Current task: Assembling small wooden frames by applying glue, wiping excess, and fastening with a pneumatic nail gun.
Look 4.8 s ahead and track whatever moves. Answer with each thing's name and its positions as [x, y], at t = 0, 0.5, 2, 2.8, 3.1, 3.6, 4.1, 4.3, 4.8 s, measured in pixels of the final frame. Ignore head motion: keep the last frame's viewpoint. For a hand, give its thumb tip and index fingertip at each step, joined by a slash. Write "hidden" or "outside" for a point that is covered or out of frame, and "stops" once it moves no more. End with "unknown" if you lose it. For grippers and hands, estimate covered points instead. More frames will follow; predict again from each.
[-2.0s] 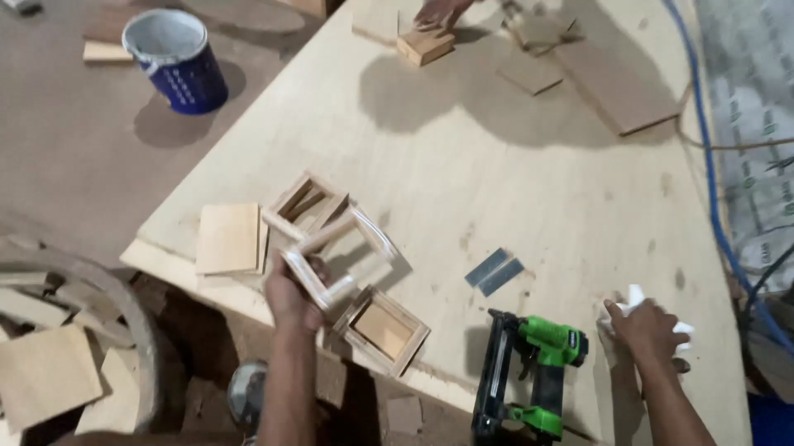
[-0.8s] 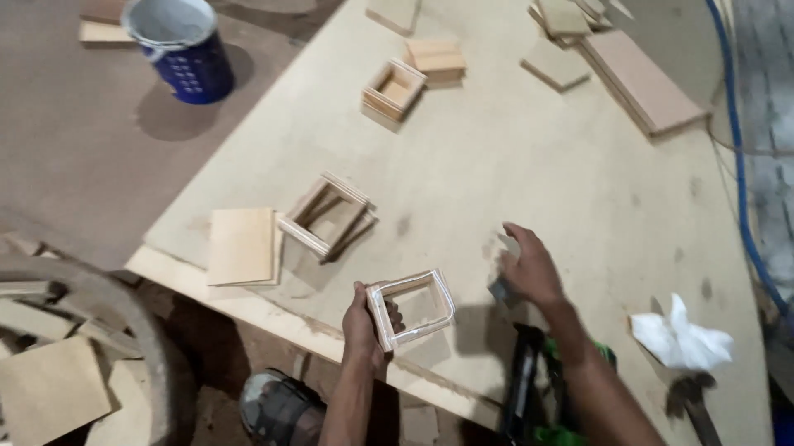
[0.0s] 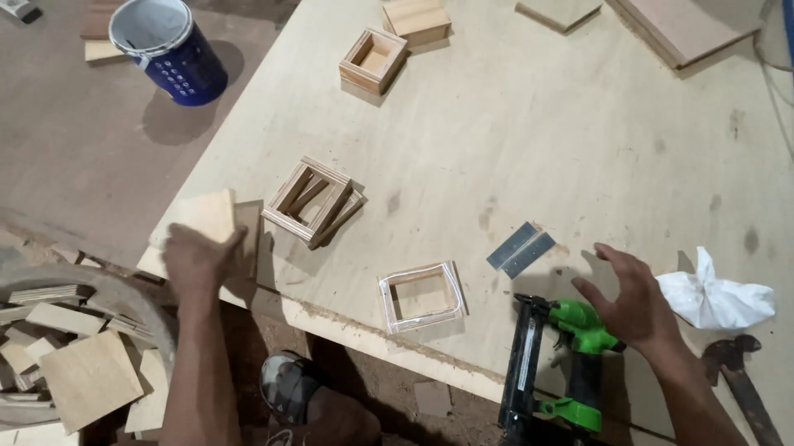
thin plywood panel: [202, 225] [414, 368] [425, 292] [430, 289] [430, 288] [411, 302] stops
left hand: [246, 229]/[214, 255] [371, 329]/[422, 339] [426, 335]/[406, 271] [442, 329]/[428, 263] [456, 332]/[429, 258] [426, 356]/[423, 274] [423, 344]/[426, 276] stops
right hand: [577, 283]/[596, 247] [458, 347]/[438, 299] [447, 333]/[441, 254] [565, 284]/[593, 257] [508, 315]/[502, 312] [436, 331]/[439, 332] [436, 330]/[442, 317] [437, 329]/[442, 316] [445, 334]/[450, 323]

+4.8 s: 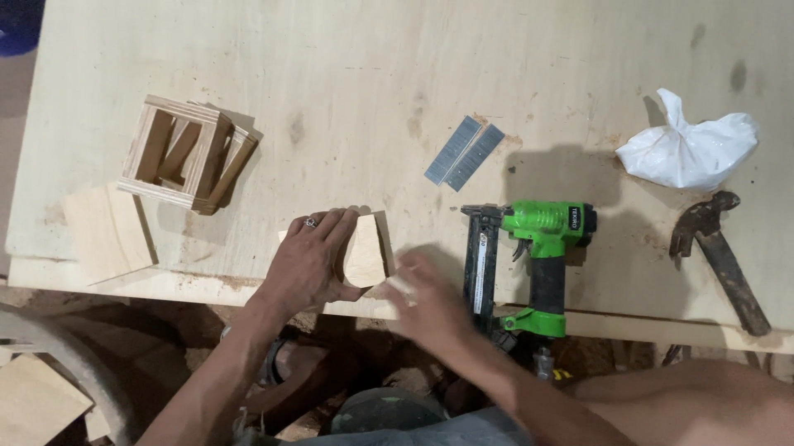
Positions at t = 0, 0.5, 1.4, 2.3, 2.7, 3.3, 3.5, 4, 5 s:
thin plywood panel: [340, 251] [338, 252] [337, 254] [337, 254] [336, 254] [334, 256] [317, 253] [324, 277] [331, 242]
green pneumatic nail gun: [528, 261] [524, 265] [420, 222] [427, 274] [425, 274] [422, 247] [425, 240] [538, 228] [531, 262]
left hand: [361, 296]/[355, 217] [361, 293]/[355, 216] [353, 294]/[351, 225] [351, 294]/[351, 226] [350, 292]/[352, 224] [355, 293]/[353, 223] [358, 288]/[325, 212] [303, 300]/[370, 275] [339, 285]/[337, 219]
right hand: [382, 283]/[389, 266] [530, 251]/[525, 265] [418, 258]/[437, 255] [420, 312]/[437, 305] [421, 312]/[429, 289] [426, 292]/[437, 289] [404, 297]/[431, 296] [528, 247]/[534, 252] [516, 267]/[523, 272]

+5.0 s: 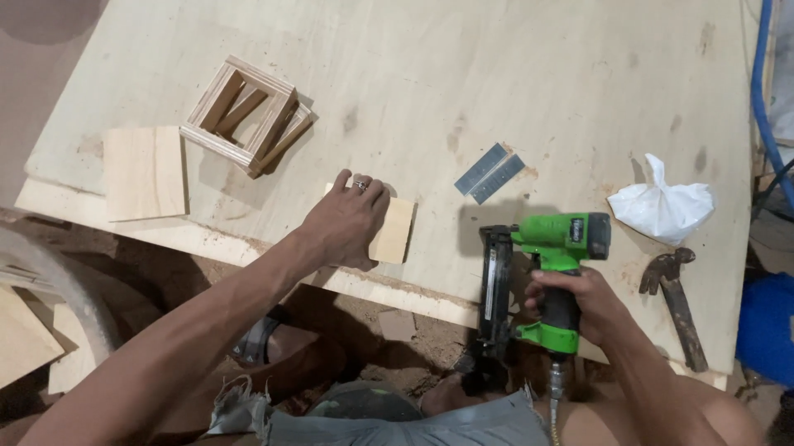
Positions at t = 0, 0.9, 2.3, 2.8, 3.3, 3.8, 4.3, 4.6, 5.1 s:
thin plywood panel: [370, 225] [373, 218] [377, 222] [374, 220] [367, 226] [371, 237] [374, 240] stops
green pneumatic nail gun: [543, 273] [476, 211] [454, 258] [473, 218] [487, 219] [467, 227] [461, 250] [459, 253] [453, 268]
left hand: [370, 267]/[378, 205] [364, 258]/[387, 205] [361, 254]/[388, 203] [360, 255]/[385, 206] [404, 214]/[348, 166] [386, 194]/[374, 191] stops
right hand: [533, 274]/[535, 280] [473, 243]/[483, 234] [455, 295]/[471, 289] [451, 257]/[468, 241] [459, 262]/[485, 260] [449, 260]/[472, 267] [458, 280]/[480, 278] [456, 288]/[478, 283] [448, 301]/[459, 290]

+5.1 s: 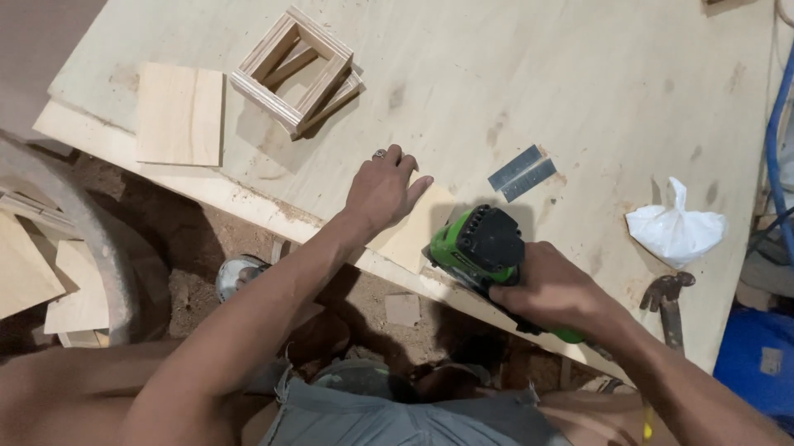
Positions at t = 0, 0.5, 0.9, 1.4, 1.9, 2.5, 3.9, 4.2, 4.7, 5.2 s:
rectangular plywood frame: hidden [454, 180] [454, 170] [453, 198] [454, 198] [452, 196] outside stops
thin plywood panel: [411, 223] [455, 165] [452, 159] [447, 186] [452, 185] [453, 183] outside stops
green pneumatic nail gun: [488, 259] [581, 227] [586, 202] [555, 193] [543, 203] [526, 221] [652, 298] stops
white plastic glue bag: [676, 230] [676, 230] [676, 230] [676, 230] [676, 230] [676, 230] [700, 228] [682, 222] [675, 212] [697, 214]
rectangular plywood frame: [290, 68] [290, 68] [290, 68] [290, 68] [290, 68] [290, 68] [291, 71] [427, 188] [424, 195] [429, 201]
left hand: [429, 177]/[412, 172] [432, 184]/[383, 180] [466, 211]/[425, 141] [445, 236]/[424, 163] [447, 236]/[424, 164] [450, 239]/[424, 162] [337, 103]/[260, 25] [454, 229]/[403, 155] [434, 238]/[387, 179] [431, 239]/[379, 166]
right hand: [485, 289]/[491, 281] [573, 257]/[587, 282] [567, 232]/[584, 254] [536, 222]/[563, 243] [529, 238]/[562, 265] [508, 251]/[537, 273] [683, 245]/[699, 248] [629, 221]/[706, 182] [669, 221]/[676, 207] [669, 213]/[658, 193]

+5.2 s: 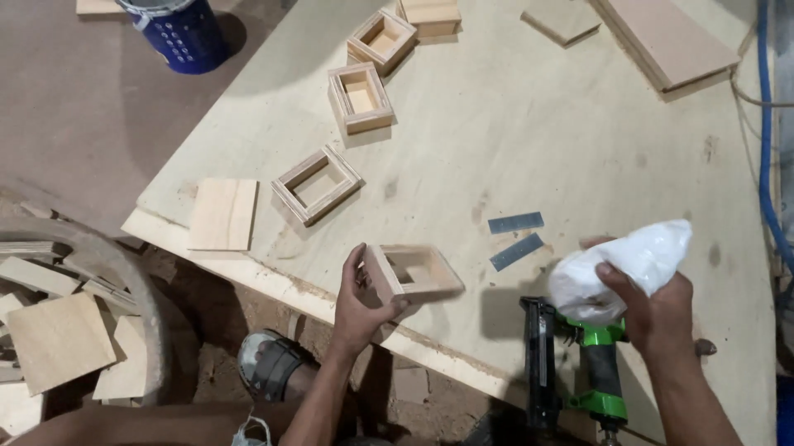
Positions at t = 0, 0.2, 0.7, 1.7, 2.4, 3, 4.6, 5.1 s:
white plastic glue bag: [617, 270] [592, 286] [519, 353] [518, 332] [520, 343] [515, 341] hidden hidden
rectangular plywood frame: [412, 273] [403, 288] [396, 315] [405, 338] [409, 338] [405, 338] hidden hidden
left hand: [406, 303]/[364, 244] [357, 277]/[370, 239] [349, 248]/[422, 255] [369, 251]/[396, 295] [369, 252]/[439, 269] [362, 250]/[435, 267] unknown
right hand: [601, 271]/[595, 255] [588, 292]/[587, 254] [509, 355]/[492, 312] [500, 335]/[496, 330] [504, 370]/[499, 332] [497, 354]/[496, 330] unknown

